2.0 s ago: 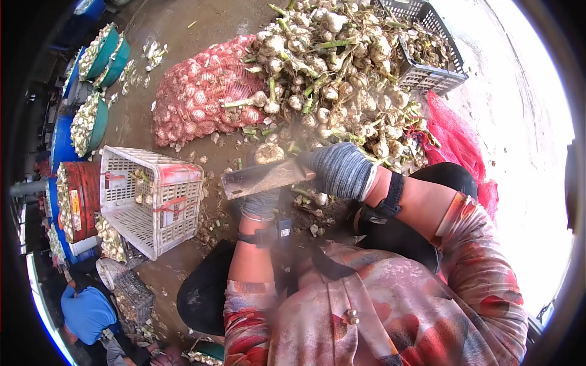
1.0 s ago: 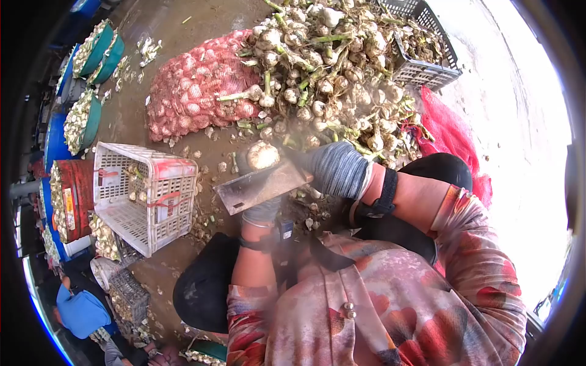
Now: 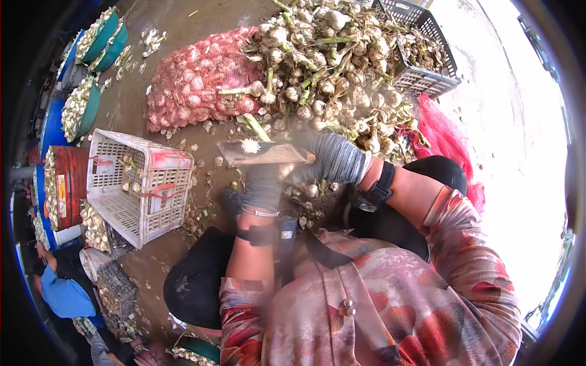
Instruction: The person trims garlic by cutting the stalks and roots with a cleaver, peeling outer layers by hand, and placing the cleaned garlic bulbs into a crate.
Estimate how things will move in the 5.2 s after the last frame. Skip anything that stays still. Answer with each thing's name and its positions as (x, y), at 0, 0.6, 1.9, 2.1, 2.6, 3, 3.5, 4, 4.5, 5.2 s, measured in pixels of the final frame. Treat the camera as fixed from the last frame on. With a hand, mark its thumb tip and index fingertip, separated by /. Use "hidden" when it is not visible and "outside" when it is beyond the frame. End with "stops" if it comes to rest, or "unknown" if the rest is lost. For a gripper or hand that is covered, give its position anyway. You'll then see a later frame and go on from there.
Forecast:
steel cleaver: (262, 153) (291, 83) (311, 118) (290, 98) (280, 109) (267, 149) (282, 172) (261, 179) (270, 185) (288, 103)
garlic bulb with stalk: (283, 168) (273, 152) (237, 154) (128, 184) hidden hidden hidden hidden hidden hidden
garlic bulb with stalk: hidden hidden hidden hidden (264, 141) (271, 137) (280, 154) (264, 156) (263, 160) (284, 156)
left hand: (292, 159)/(286, 150) (280, 147)/(260, 130) (256, 152)/(233, 139) (137, 177)/(139, 171) (272, 148)/(261, 140) (283, 151)/(283, 139) (291, 171)/(276, 150) (280, 172)/(273, 154) (277, 172)/(256, 155) (306, 165)/(269, 130)
right hand: (293, 177)/(294, 151) (288, 129)/(299, 136) (338, 137)/(342, 135) (315, 124)/(325, 121) (307, 127)/(314, 120) (314, 153)/(310, 145) (324, 163)/(315, 153) (316, 167)/(308, 158) (319, 168)/(309, 161) (302, 131)/(302, 153)

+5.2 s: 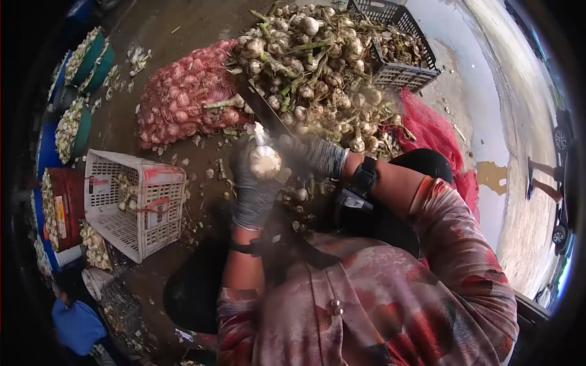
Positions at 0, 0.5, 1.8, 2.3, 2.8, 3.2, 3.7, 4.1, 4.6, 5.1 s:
steel cleaver: (266, 112) (248, 144) (257, 153) (269, 137) (285, 66) (273, 87) (289, 135) (279, 87) (252, 171) (254, 178)
garlic bulb with stalk: (265, 162) (277, 171) (257, 172) (249, 168) hidden hidden hidden hidden hidden hidden
garlic bulb with stalk: hidden hidden hidden hidden hidden hidden (256, 168) (265, 152) (250, 151) (256, 157)
left hand: (286, 168)/(248, 139) (281, 162)/(271, 143) (272, 159)/(259, 139) (271, 167)/(266, 159) (225, 133)/(219, 126) (248, 168)/(242, 161) (263, 159)/(263, 156) (278, 161)/(259, 139) (266, 169)/(262, 155) (269, 178)/(262, 161)
right hand: (280, 137)/(283, 157) (278, 173)/(279, 153) (298, 159)/(297, 144) (307, 143)/(309, 139) (296, 108)/(303, 108) (289, 117)/(298, 117) (309, 147)/(315, 143) (284, 144)/(282, 135) (303, 165)/(296, 157) (303, 170)/(294, 163)

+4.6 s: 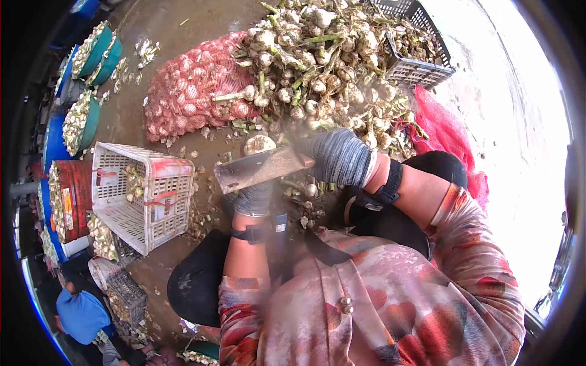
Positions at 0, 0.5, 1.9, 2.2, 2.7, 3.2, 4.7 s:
steel cleaver: (260, 168) (262, 175) (326, 38) (304, 65) (296, 117) (294, 93) (273, 93)
garlic bulb with stalk: hidden hidden (299, 114) (290, 139) (275, 156) (269, 143) hidden
left hand: (274, 165)/(271, 150) (278, 174)/(271, 156) (311, 115)/(291, 103) (294, 138)/(293, 134) (281, 148)/(280, 135) (290, 143)/(266, 117) (212, 140)/(206, 137)
right hand: (313, 163)/(306, 154) (312, 168)/(304, 161) (328, 87)/(329, 86) (318, 103)/(326, 105) (319, 134)/(329, 127) (294, 122)/(294, 140) (298, 120)/(307, 114)

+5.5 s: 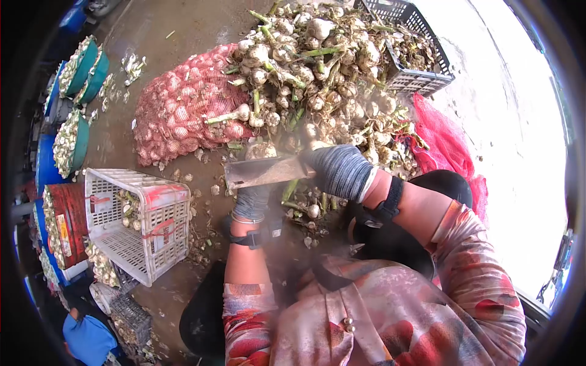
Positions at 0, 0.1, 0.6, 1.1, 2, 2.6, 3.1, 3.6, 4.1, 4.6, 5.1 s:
steel cleaver: (266, 170) (266, 181) (282, 201) (291, 118) (294, 135) (338, 56) (285, 157) (282, 104) (266, 197) (281, 201) (284, 97)
garlic bulb with stalk: (261, 152) (260, 159) (272, 188) (260, 207) (185, 211) hidden hidden hidden hidden hidden hidden
garlic bulb with stalk: hidden hidden hidden hidden hidden (301, 122) (264, 161) (262, 167) (263, 172) (272, 182) hidden
left hand: (276, 169)/(274, 157) (270, 174)/(270, 162) (288, 198)/(266, 173) (292, 206)/(256, 184) (155, 213)/(158, 193) (317, 128)/(305, 117) (272, 168)/(263, 160) (268, 174)/(262, 163) (282, 187)/(281, 178) (286, 201)/(281, 191) (215, 170)/(208, 164)
right hand: (315, 175)/(311, 166) (317, 182)/(313, 174) (326, 185)/(318, 175) (306, 157)/(315, 159) (328, 161)/(336, 154) (343, 102)/(349, 109) (323, 171)/(328, 164) (281, 165)/(292, 165) (317, 192)/(315, 182) (323, 187)/(315, 179) (313, 139)/(325, 132)

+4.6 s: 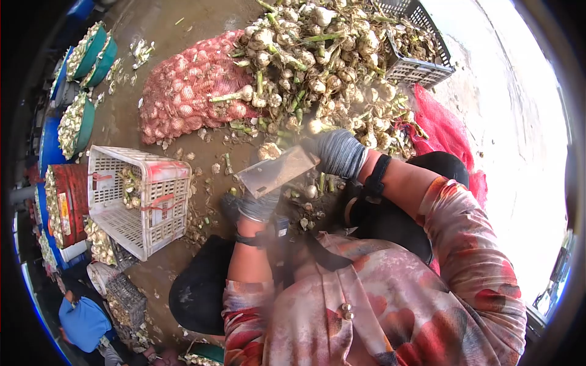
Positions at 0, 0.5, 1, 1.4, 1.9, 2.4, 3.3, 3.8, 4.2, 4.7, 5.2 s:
steel cleaver: (277, 171) (283, 72) (284, 116) (262, 176) (276, 176) (293, 88) (301, 126) (293, 71) (284, 102) (261, 175) (297, 95)
garlic bulb with stalk: hidden (303, 141) (285, 131) (265, 148) (275, 153) (245, 166) (217, 174) hidden hidden hidden hidden
garlic bulb with stalk: hidden hidden hidden hidden hidden hidden hidden hidden (289, 148) (264, 148) (277, 152)
left hand: (282, 171)/(277, 162) (216, 141)/(210, 138) (292, 165)/(288, 153) (278, 168)/(261, 145) (289, 169)/(270, 150) (283, 164)/(239, 141) (197, 155)/(195, 151) (298, 157)/(304, 145) (292, 153)/(287, 144) (279, 165)/(274, 153) (301, 159)/(273, 134)
right hand: (318, 159)/(311, 151) (309, 110)/(322, 106) (318, 133)/(321, 123) (318, 168)/(308, 160) (321, 165)/(311, 153) (302, 123)/(311, 134) (334, 138)/(336, 135) (321, 109)/(326, 108) (317, 127)/(324, 123) (315, 166)/(307, 159) (309, 129)/(313, 136)

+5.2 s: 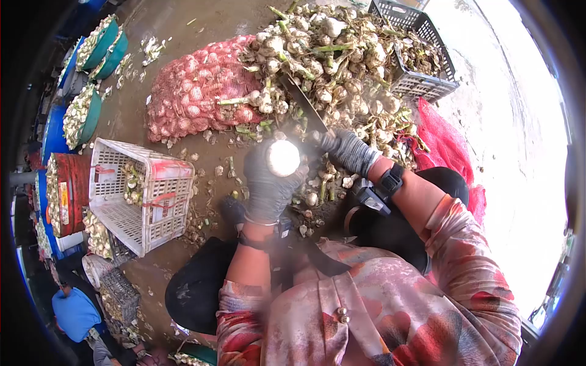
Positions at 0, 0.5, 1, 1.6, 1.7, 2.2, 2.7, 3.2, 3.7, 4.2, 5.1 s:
steel cleaver: (304, 103) (267, 151) (296, 109) (280, 147) (275, 163) (289, 173) (267, 192) (306, 132) (266, 147) (325, 66) (283, 140)
garlic bulb with stalk: (283, 157) (285, 174) (134, 186) hidden hidden hidden hidden hidden hidden hidden hidden
garlic bulb with stalk: hidden hidden (304, 160) (288, 160) (277, 150) (282, 161) (271, 163) (276, 168) (283, 173) (136, 176) hidden
left hand: (305, 165)/(280, 140) (282, 155)/(282, 146) (156, 176)/(163, 166) (302, 168)/(301, 159) (296, 169)/(293, 157) (298, 176)/(284, 158) (288, 178)/(278, 163) (298, 171)/(278, 153) (290, 160)/(290, 151) (149, 167)/(163, 154) (296, 150)/(295, 139)
right hand: (314, 137)/(318, 144) (298, 176)/(302, 151) (321, 137)/(330, 135) (316, 159)/(319, 150) (313, 167)/(315, 159) (325, 162)/(324, 156) (321, 181)/(311, 171) (318, 150)/(327, 147) (290, 179)/(290, 155) (332, 112)/(340, 114) (320, 151)/(323, 143)

